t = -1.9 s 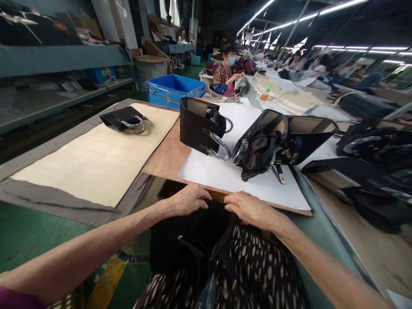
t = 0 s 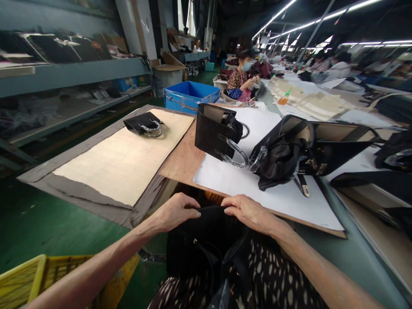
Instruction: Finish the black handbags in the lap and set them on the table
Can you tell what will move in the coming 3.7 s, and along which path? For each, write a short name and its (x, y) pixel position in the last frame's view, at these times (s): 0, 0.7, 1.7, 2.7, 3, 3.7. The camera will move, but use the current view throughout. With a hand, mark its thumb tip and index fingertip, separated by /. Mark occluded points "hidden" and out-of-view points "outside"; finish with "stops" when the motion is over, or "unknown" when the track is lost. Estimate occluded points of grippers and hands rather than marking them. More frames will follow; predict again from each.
black handbag with plastic-wrapped handles: (209, 249) (207, 249) (204, 253) (204, 256) (203, 255) (208, 249)
left hand: (199, 215)/(201, 218) (199, 208)/(198, 219) (183, 217)/(183, 225) (192, 222)/(186, 222) (194, 216)/(192, 223) (193, 219)/(191, 227)
right hand: (227, 211)/(226, 217) (209, 214)/(209, 217) (207, 214)/(204, 219) (199, 214)/(206, 220) (198, 213)/(204, 221) (219, 210)/(221, 213)

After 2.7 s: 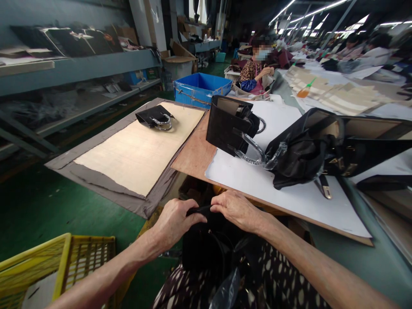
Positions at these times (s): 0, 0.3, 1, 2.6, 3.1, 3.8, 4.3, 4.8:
black handbag with plastic-wrapped handles: (218, 251) (217, 249) (222, 244) (230, 224) (236, 232) (233, 232) (230, 237) (231, 238)
left hand: (205, 216)/(199, 215) (208, 210)/(205, 217) (207, 214)/(204, 221) (204, 215)/(203, 195) (210, 210)/(207, 212) (218, 225)/(221, 234) (229, 231)/(219, 232) (218, 218)/(224, 217)
right hand: (212, 209)/(219, 215) (212, 208)/(217, 216) (233, 206)/(234, 209) (261, 223)/(243, 223) unknown

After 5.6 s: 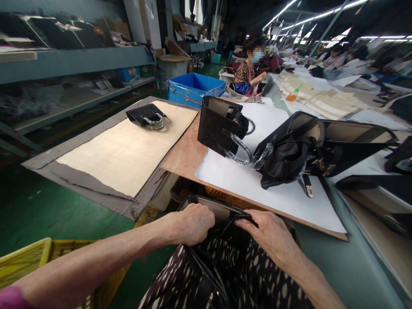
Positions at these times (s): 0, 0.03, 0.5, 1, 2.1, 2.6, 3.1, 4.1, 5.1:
black handbag with plastic-wrapped handles: (214, 246) (214, 246) (214, 245) (212, 245) (218, 243) (212, 240) (209, 234) (210, 228) (213, 224)
left hand: (203, 229)/(203, 234) (203, 229)/(204, 233) (201, 220)/(204, 222) unknown
right hand: (238, 219)/(238, 221) (239, 219)/(238, 220) (231, 217)/(224, 199) (234, 218)/(216, 211) (230, 215)/(224, 217) (229, 213)/(223, 214) (229, 208)/(226, 203) (227, 198)/(224, 197) (226, 195)/(227, 199)

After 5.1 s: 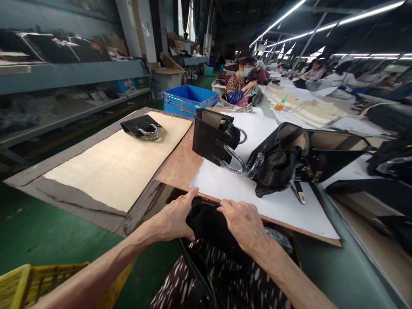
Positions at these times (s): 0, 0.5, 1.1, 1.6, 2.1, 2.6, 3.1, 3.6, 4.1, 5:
black handbag with plastic-wrapped handles: (210, 239) (221, 266) (236, 273) (234, 274) (232, 270) (232, 270) (228, 265) (226, 263) (227, 264) (227, 256)
left hand: (193, 238)/(197, 190) (194, 217)/(214, 211) (227, 227)/(238, 218) (229, 220)/(229, 219) (231, 219)/(235, 214) (232, 221)/(237, 212) (214, 228)/(219, 202) (213, 210)/(213, 212) (218, 212)/(219, 217) (213, 236)/(217, 205)
right hand: (221, 207)/(223, 211) (247, 229)/(252, 237) (257, 237)/(260, 246) (255, 235)/(261, 245) (249, 229)/(246, 231) (242, 224)/(242, 229) (237, 219)/(237, 226) (237, 220)/(235, 223) (225, 212)/(221, 217) (245, 224)/(246, 227)

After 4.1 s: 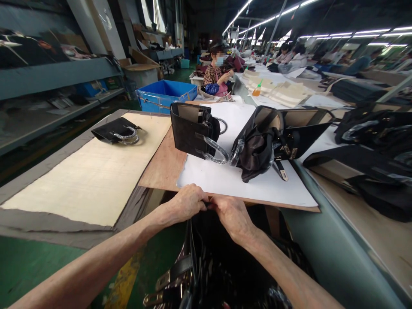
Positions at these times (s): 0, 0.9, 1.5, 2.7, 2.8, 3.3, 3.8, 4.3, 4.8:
black handbag with plastic-wrapped handles: (219, 256) (217, 249) (220, 242) (212, 242) (210, 242) (208, 240) (207, 239) (210, 239) (212, 238)
left hand: (205, 207)/(207, 211) (202, 231)/(203, 199) (201, 214)/(205, 206) (200, 220)/(204, 225) (199, 213)/(202, 216) (197, 206)/(198, 208) (199, 206)/(198, 208) (211, 213)/(212, 207) (209, 205)/(212, 208)
right hand: (212, 205)/(209, 211) (231, 214)/(232, 216) (237, 212)/(242, 218) (232, 215)/(236, 219) (231, 218)/(235, 218) (218, 207)/(219, 205) stops

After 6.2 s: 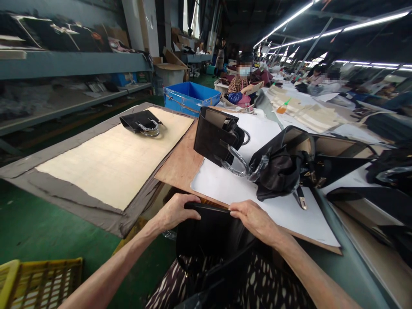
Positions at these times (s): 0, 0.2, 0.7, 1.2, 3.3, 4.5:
black handbag with plastic-wrapped handles: (214, 245) (214, 247) (212, 248) (211, 250) outside (254, 282)
right hand: (232, 212)/(236, 223) (233, 212)/(236, 222) (222, 215)/(223, 220) (220, 214)/(224, 223) (291, 283)/(280, 272) (278, 264)/(280, 279)

